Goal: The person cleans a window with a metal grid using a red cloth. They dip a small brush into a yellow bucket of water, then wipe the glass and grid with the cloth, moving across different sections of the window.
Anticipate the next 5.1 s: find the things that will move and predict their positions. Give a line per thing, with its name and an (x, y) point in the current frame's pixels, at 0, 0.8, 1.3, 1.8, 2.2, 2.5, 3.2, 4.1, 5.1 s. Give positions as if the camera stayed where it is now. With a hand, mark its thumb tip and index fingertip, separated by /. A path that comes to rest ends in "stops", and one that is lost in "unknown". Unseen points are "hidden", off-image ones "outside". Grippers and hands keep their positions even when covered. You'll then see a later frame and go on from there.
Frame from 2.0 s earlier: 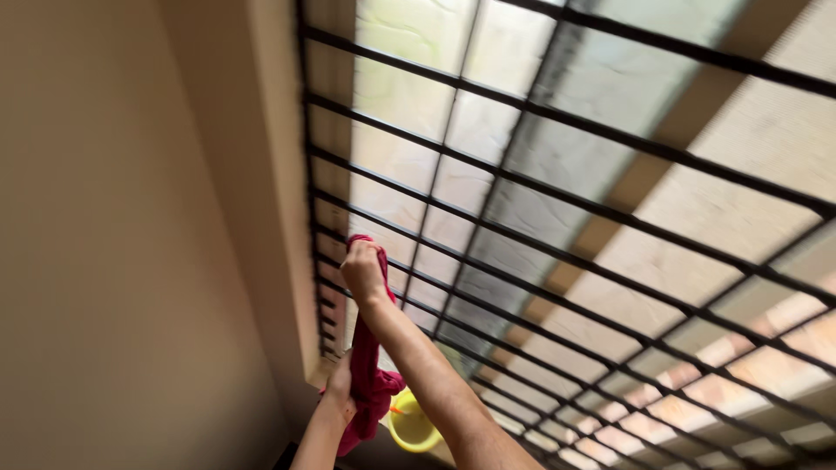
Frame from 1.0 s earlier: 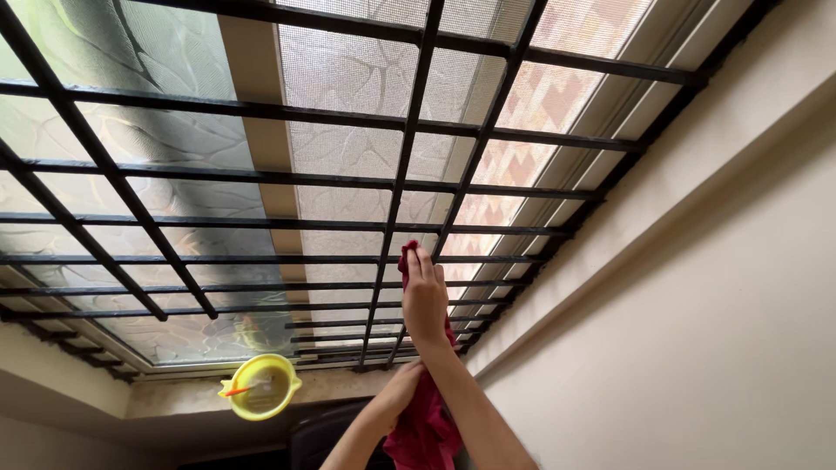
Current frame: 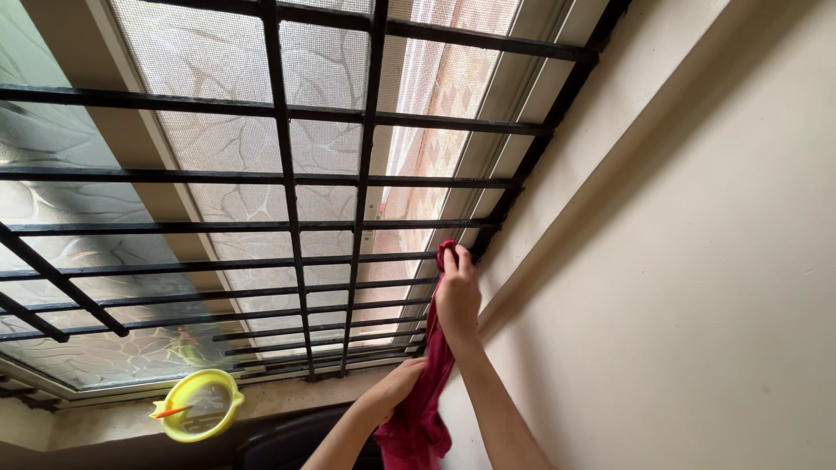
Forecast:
red cloth: (421, 398) (413, 385) (375, 377) (380, 355) (388, 347) (398, 351) (495, 361) (462, 360) (447, 371)
sliding mesh screen panel: (320, 163) (320, 163) (320, 163) (320, 163) (320, 163) (320, 163) (331, 66) (292, 83) (204, 131)
sliding frosted glass window pane: (222, 157) (222, 157) (222, 157) (222, 157) (222, 157) (222, 157) (222, 157) (222, 157) (353, 124)
left hand: (424, 365)/(436, 362) (411, 361)/(426, 363) (370, 372)/(385, 373) (373, 385)/(389, 387) (360, 350)/(373, 348) (382, 266)/(384, 241) (497, 150)/(497, 148) (407, 154)/(455, 147) (371, 122)/(391, 105)
right hand: (449, 272)/(450, 248) (444, 270)/(444, 246) (359, 275)/(355, 253) (393, 295)/(389, 272) (440, 271)/(446, 250) (490, 295)/(498, 270) (537, 327)/(537, 310) (500, 321)/(497, 304) (480, 328)/(477, 311)

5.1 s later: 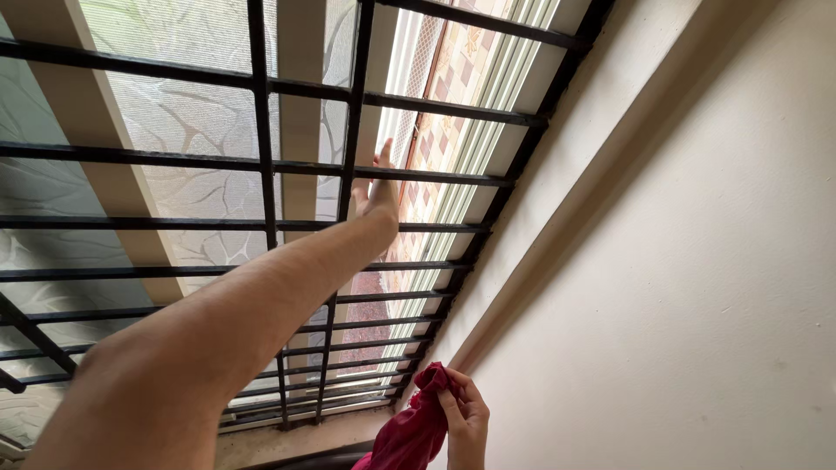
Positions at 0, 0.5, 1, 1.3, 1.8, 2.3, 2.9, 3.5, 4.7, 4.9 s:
red cloth: (411, 431) (418, 444) (410, 437) (418, 442) (386, 390) (371, 318) (398, 258) (395, 243) (397, 214) (393, 243)
sliding frosted glass window pane: (333, 193) (325, 193) (381, 171) (373, 160) (186, 7) stops
left hand: (350, 192)/(368, 179) (381, 199)/(382, 198) (405, 215)/(415, 199) (416, 207)/(424, 196) (403, 238)/(418, 202) (357, 209)/(372, 194) (385, 163)/(379, 114) (383, 163)/(379, 97) (390, 161)/(380, 98) (392, 173)/(385, 110)
right hand: (444, 386)/(442, 370) (440, 412)/(439, 395) (435, 407)/(441, 394) (445, 424)/(454, 419) (438, 339)/(449, 325) (491, 191)/(508, 154) (444, 62)/(451, 32) (406, 6)/outside outside outside

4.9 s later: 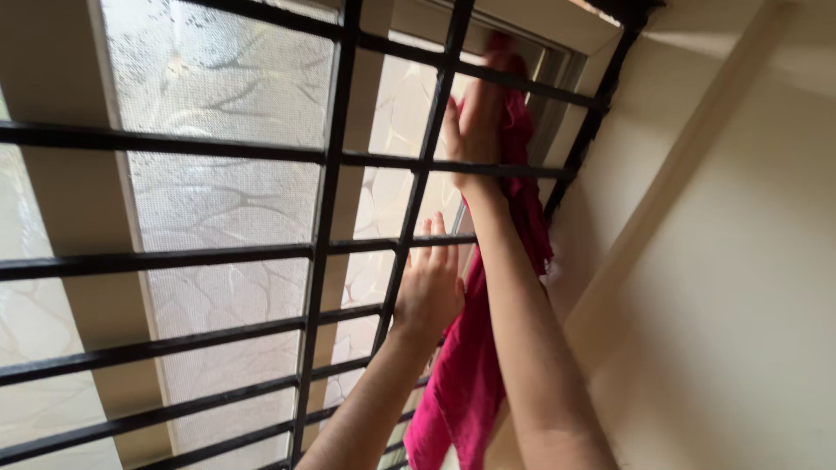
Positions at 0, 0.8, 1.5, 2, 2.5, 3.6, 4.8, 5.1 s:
red cloth: (470, 346) (469, 390) (459, 413) (460, 417) (458, 410) (472, 386) (466, 400) (461, 399)
left hand: (457, 281)/(446, 229) (463, 294)/(453, 239) (466, 283)/(462, 237) (475, 281)/(465, 239) (463, 284)/(454, 239) (455, 271)/(456, 229) (452, 277)/(453, 239) (460, 272)/(451, 233)
right hand: (454, 94)/(490, 51) (505, 228)/(515, 215) (479, 278)/(478, 265) (478, 277)/(483, 264) (489, 279)/(486, 279) (469, 231)/(500, 200) (460, 271)/(482, 271) (477, 261)/(496, 220)

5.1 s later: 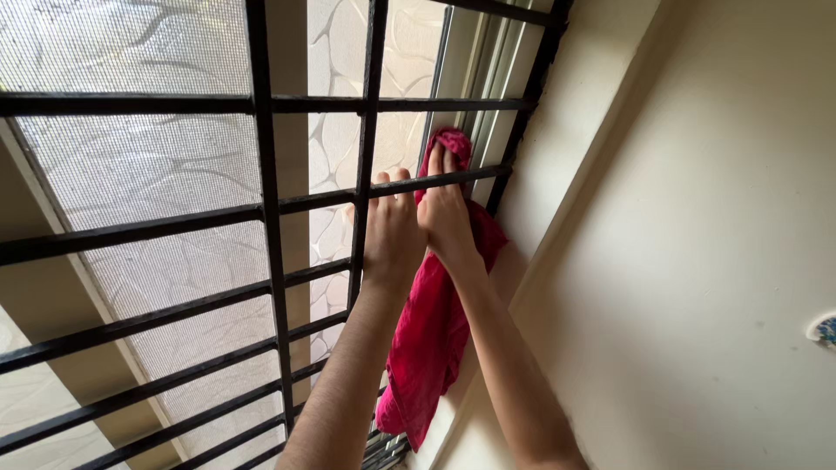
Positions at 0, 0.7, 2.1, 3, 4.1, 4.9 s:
red cloth: (427, 326) (443, 323) (416, 362) (418, 366) (415, 374) (420, 377)
right hand: (426, 193)/(440, 147) (518, 249)/(537, 232) (407, 278)/(417, 275) (408, 255)/(415, 246) (399, 284)/(408, 292) (388, 286)/(392, 288)

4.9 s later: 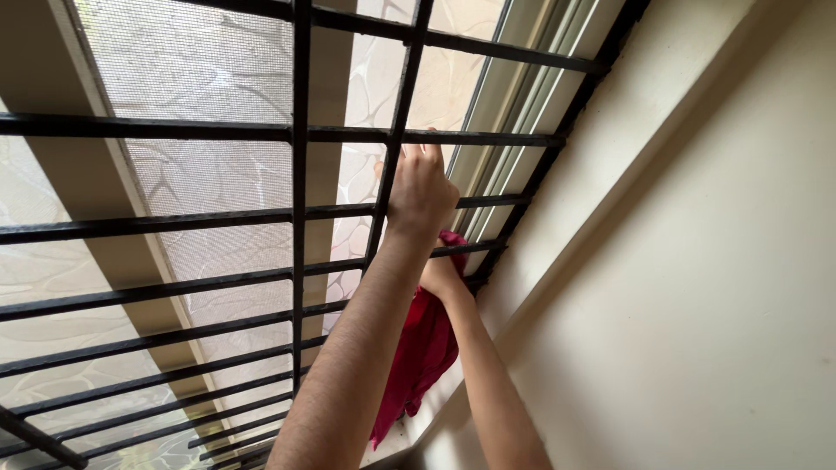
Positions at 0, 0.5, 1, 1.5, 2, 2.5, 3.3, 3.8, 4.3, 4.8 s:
red cloth: (418, 346) (414, 350) (418, 407) (413, 384) (411, 379) (410, 380) (401, 416) (393, 378) (393, 382) (415, 356)
left hand: (430, 177)/(423, 130) (433, 176)/(422, 144) (437, 173)/(429, 147) (432, 166)/(423, 132) (433, 166)/(419, 120) (433, 168)/(420, 120) (446, 169)/(434, 134) (470, 177)/(471, 131) (413, 308)/(411, 302) (411, 291)/(397, 275)
right hand: (404, 249)/(408, 252) (436, 262)/(434, 254) (464, 358)/(460, 347) (409, 292)/(417, 271) (405, 304)/(417, 286) (405, 297)/(421, 288) (430, 368)/(433, 359) (370, 302)/(398, 294) (394, 292)/(402, 296) (390, 290)/(402, 288)

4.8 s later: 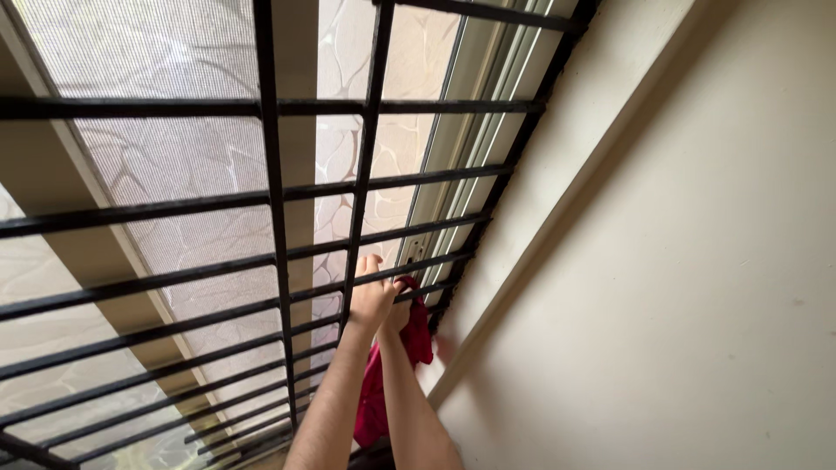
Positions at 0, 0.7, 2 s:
red cloth: (408, 346) (411, 340) (403, 373)
left hand: (398, 282)/(383, 267) (380, 274)/(377, 260) (377, 264)/(379, 248)
right hand: (378, 283)/(390, 280) (378, 288)/(387, 289) (431, 361)/(436, 342)

